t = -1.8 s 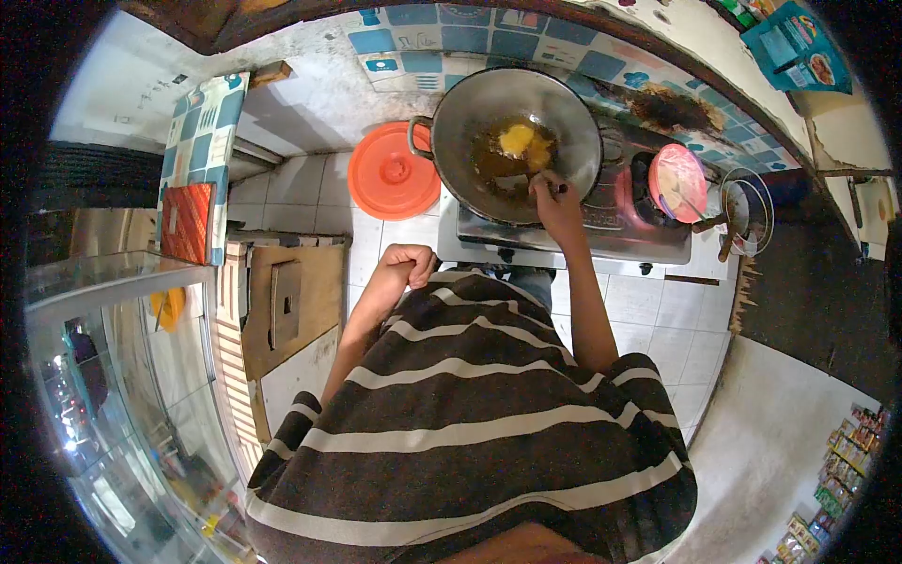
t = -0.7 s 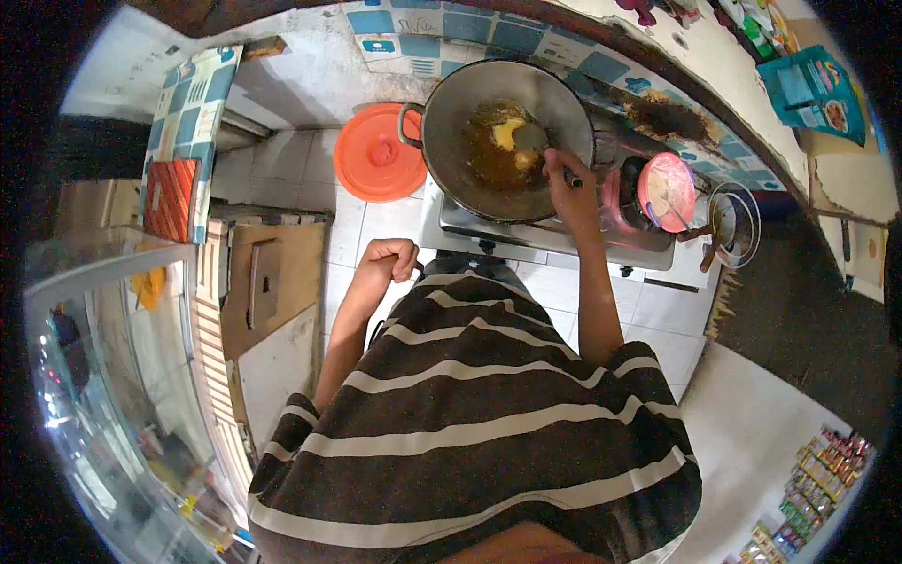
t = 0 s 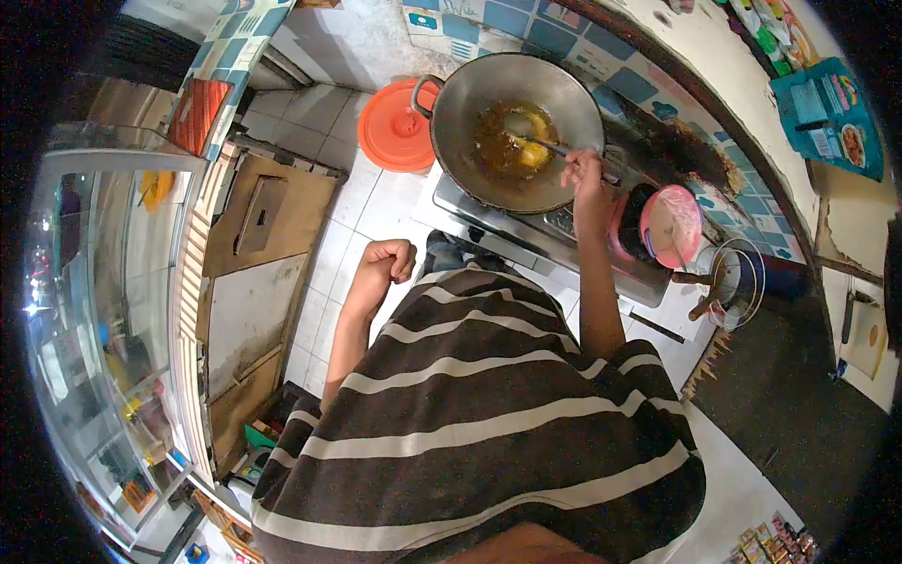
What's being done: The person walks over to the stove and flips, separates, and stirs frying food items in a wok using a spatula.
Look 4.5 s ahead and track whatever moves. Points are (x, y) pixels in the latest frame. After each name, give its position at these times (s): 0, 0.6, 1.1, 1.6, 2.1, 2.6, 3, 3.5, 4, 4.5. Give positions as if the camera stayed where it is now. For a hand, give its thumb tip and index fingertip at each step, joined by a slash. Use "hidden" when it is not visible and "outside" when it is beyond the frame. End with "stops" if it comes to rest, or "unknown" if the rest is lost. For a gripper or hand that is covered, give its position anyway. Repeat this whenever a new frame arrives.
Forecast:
metal spatula with dark handle: (552, 145) (549, 157) (527, 173) (527, 179) (527, 179) (561, 157) (582, 155) (569, 151) (566, 148) (543, 187)
larger golden fritter: (536, 127) (540, 130) (535, 135) (530, 132) (529, 136) (527, 140) (528, 141) (523, 138) (507, 140) (508, 141)
left hand: (405, 269)/(392, 274) (431, 281)/(421, 288) (434, 287)/(426, 294) (425, 295)/(416, 301) (425, 298)/(416, 304) (425, 300)/(415, 306) (423, 298)/(413, 304) (423, 297)/(415, 302) (427, 296)/(418, 301) (437, 291)/(427, 296)
right hand: (591, 150)/(576, 157) (586, 163)/(569, 172) (555, 162)/(544, 184) (543, 176)/(539, 195) (548, 177)/(543, 197) (578, 169)/(571, 175) (575, 169)/(580, 172) (566, 157)/(568, 165) (570, 162)/(571, 166) (554, 192)/(550, 194)

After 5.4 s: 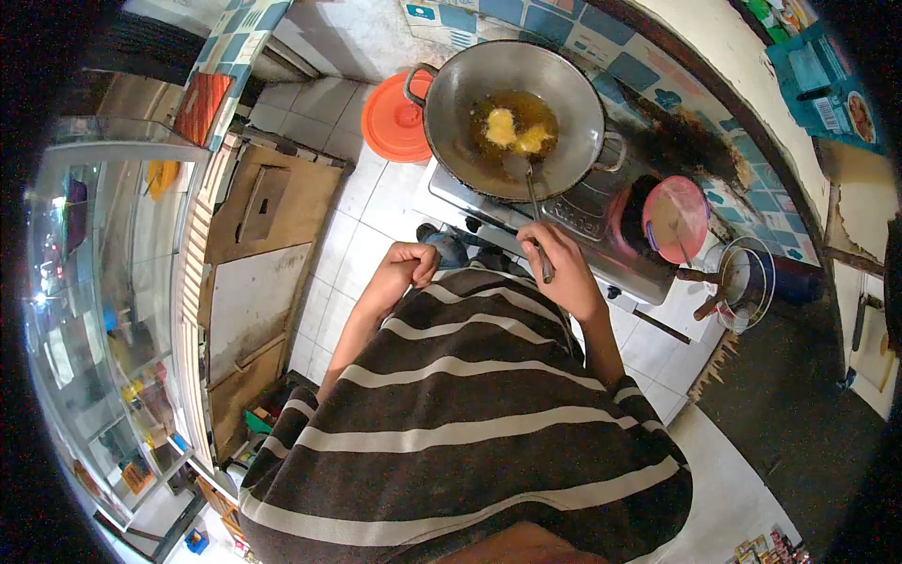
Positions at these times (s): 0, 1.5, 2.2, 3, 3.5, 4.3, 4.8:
metal spatula with dark handle: (531, 195) (530, 203) (565, 134) (565, 133) (527, 169) (542, 148) (557, 157)
smaller golden fritter: (531, 140) (531, 140) (531, 140) (526, 142) (534, 136) (526, 109) (527, 116)
right hand: (529, 243)/(530, 240) (539, 265)/(532, 265) (575, 159)/(568, 156) (573, 160)/(566, 163) (533, 195)/(528, 198) (545, 168)/(539, 170) (554, 160)/(562, 161)

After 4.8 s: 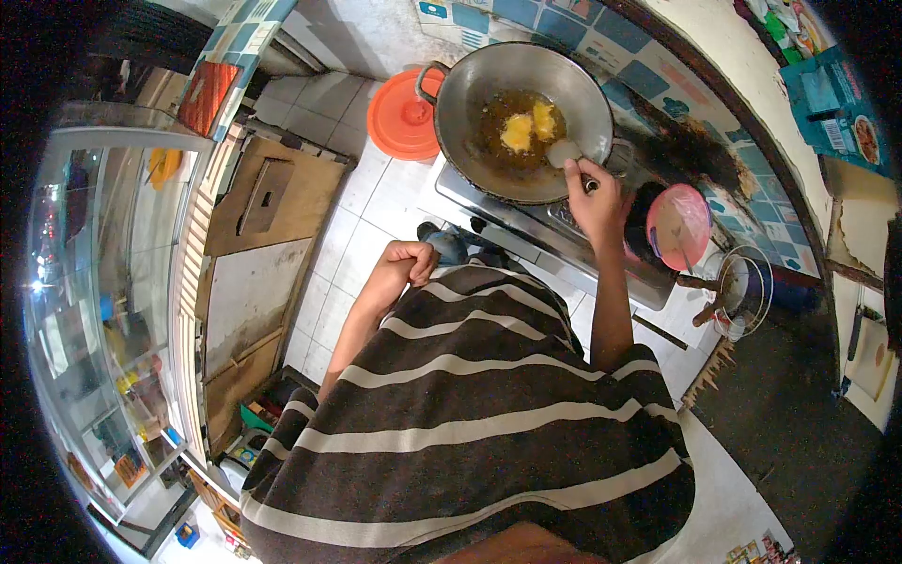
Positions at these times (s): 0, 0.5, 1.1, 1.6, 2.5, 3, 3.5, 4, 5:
metal spatula with dark handle: (571, 162) (563, 153) (572, 165) (567, 169) (551, 167) (547, 166) (554, 175) stops
right hand: (569, 166)/(575, 166) (571, 154)/(568, 153) (585, 162)/(581, 173) (578, 165)/(574, 180) (573, 159)/(568, 175) (571, 155)/(566, 175) (573, 161)/(565, 177) (568, 167)/(557, 181) (587, 199)/(577, 199)

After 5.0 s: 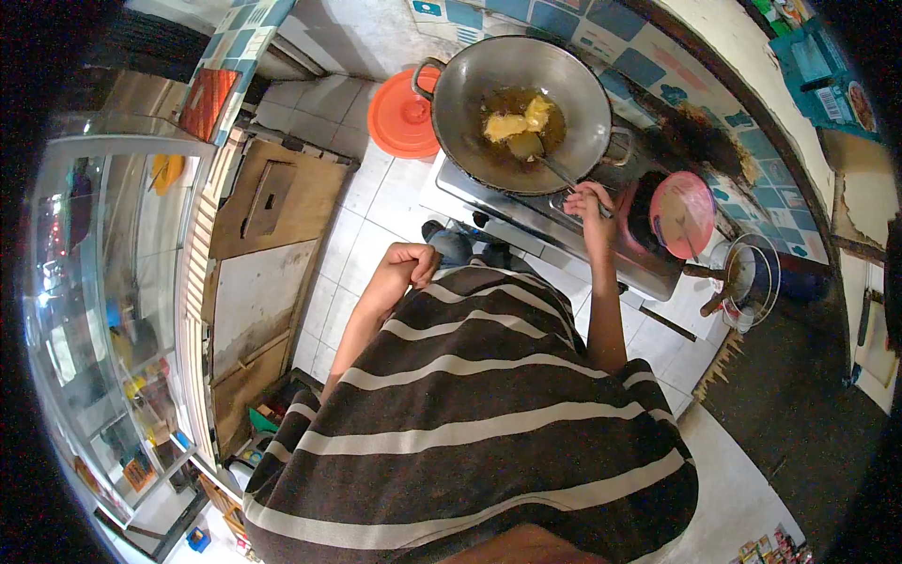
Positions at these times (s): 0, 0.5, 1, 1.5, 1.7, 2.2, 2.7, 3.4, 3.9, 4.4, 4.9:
metal spatula with dark handle: (551, 166) (562, 181) (579, 181) (556, 160) (551, 165) (549, 167) (551, 170) (557, 164) (557, 176) (558, 164) (541, 162)
larger golden fritter: (505, 127) (512, 137) (519, 135) (514, 136) (514, 135) (516, 137) (520, 139) (522, 142) (516, 138) stops
right hand: (586, 186)/(577, 187) (606, 197)/(595, 199) (624, 177)/(613, 184) (576, 213)/(572, 206) (568, 224)/(565, 216) (568, 234)/(561, 225) (566, 241)/(561, 232) (577, 221)/(572, 218) (598, 197)/(587, 197) (582, 191)/(574, 191) (563, 199)/(559, 198)

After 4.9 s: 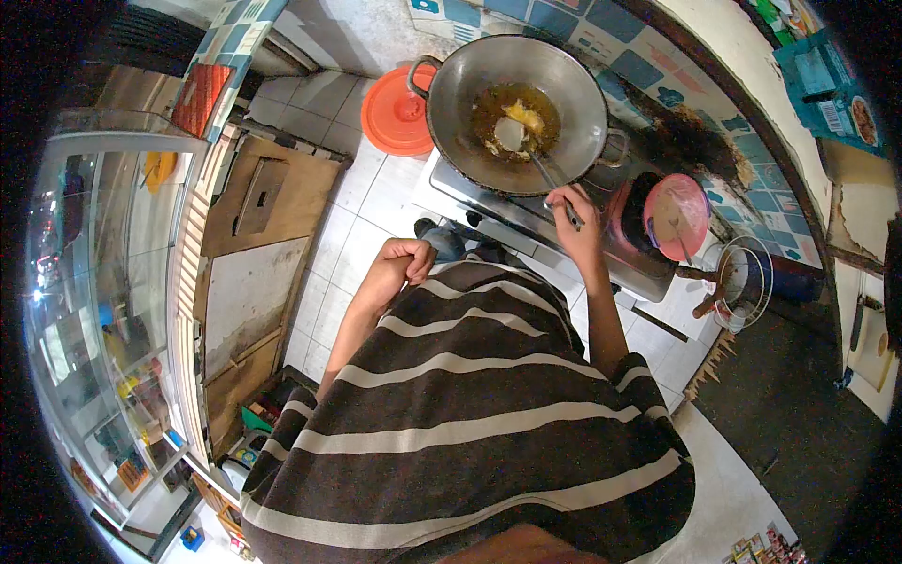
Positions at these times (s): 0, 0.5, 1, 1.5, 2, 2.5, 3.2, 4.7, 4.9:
metal spatula with dark handle: (537, 164) (530, 162) (539, 165) (540, 161) (538, 167) (534, 165) (532, 160) (512, 141) (510, 140)
right hand: (558, 202)/(554, 200) (555, 194)/(547, 195) (574, 192)/(563, 193) (566, 193)/(564, 200) (570, 196)/(563, 201) (589, 184)/(579, 181) (563, 193)/(553, 194) (558, 152)/(547, 156) (558, 151)/(547, 154)

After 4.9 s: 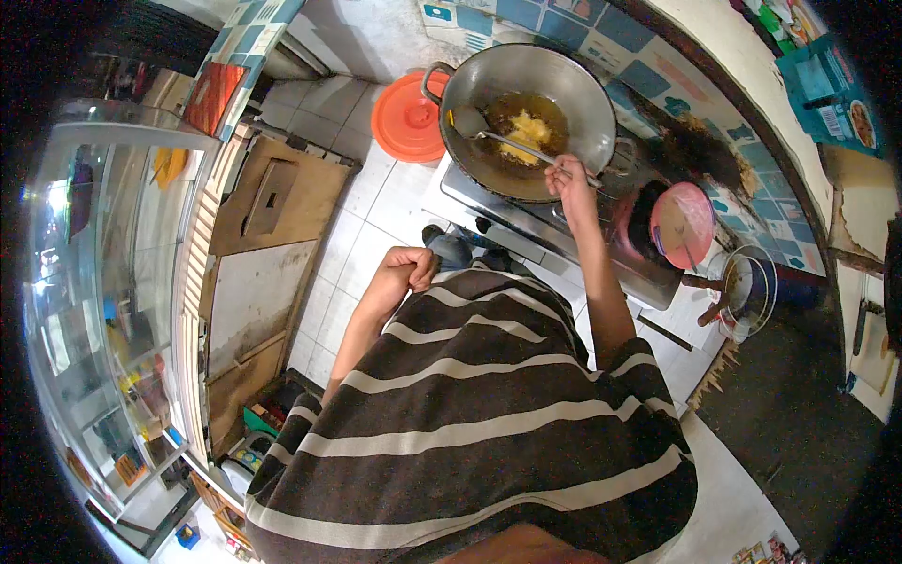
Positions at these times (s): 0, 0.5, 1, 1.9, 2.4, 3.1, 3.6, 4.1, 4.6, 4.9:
metal spatula with dark handle: (521, 147) (561, 166) (564, 168) (580, 160) (567, 168) (569, 172) (557, 169) (560, 175) (565, 169) (562, 165)
right hand: (568, 157)/(557, 161) (598, 201)/(591, 204) (582, 225)/(578, 223) (591, 195)/(591, 192) (579, 213)/(581, 208) (588, 206)/(587, 206) (579, 206)/(578, 205) (594, 199)/(586, 199) (594, 172)/(587, 180) (584, 166)/(581, 170)

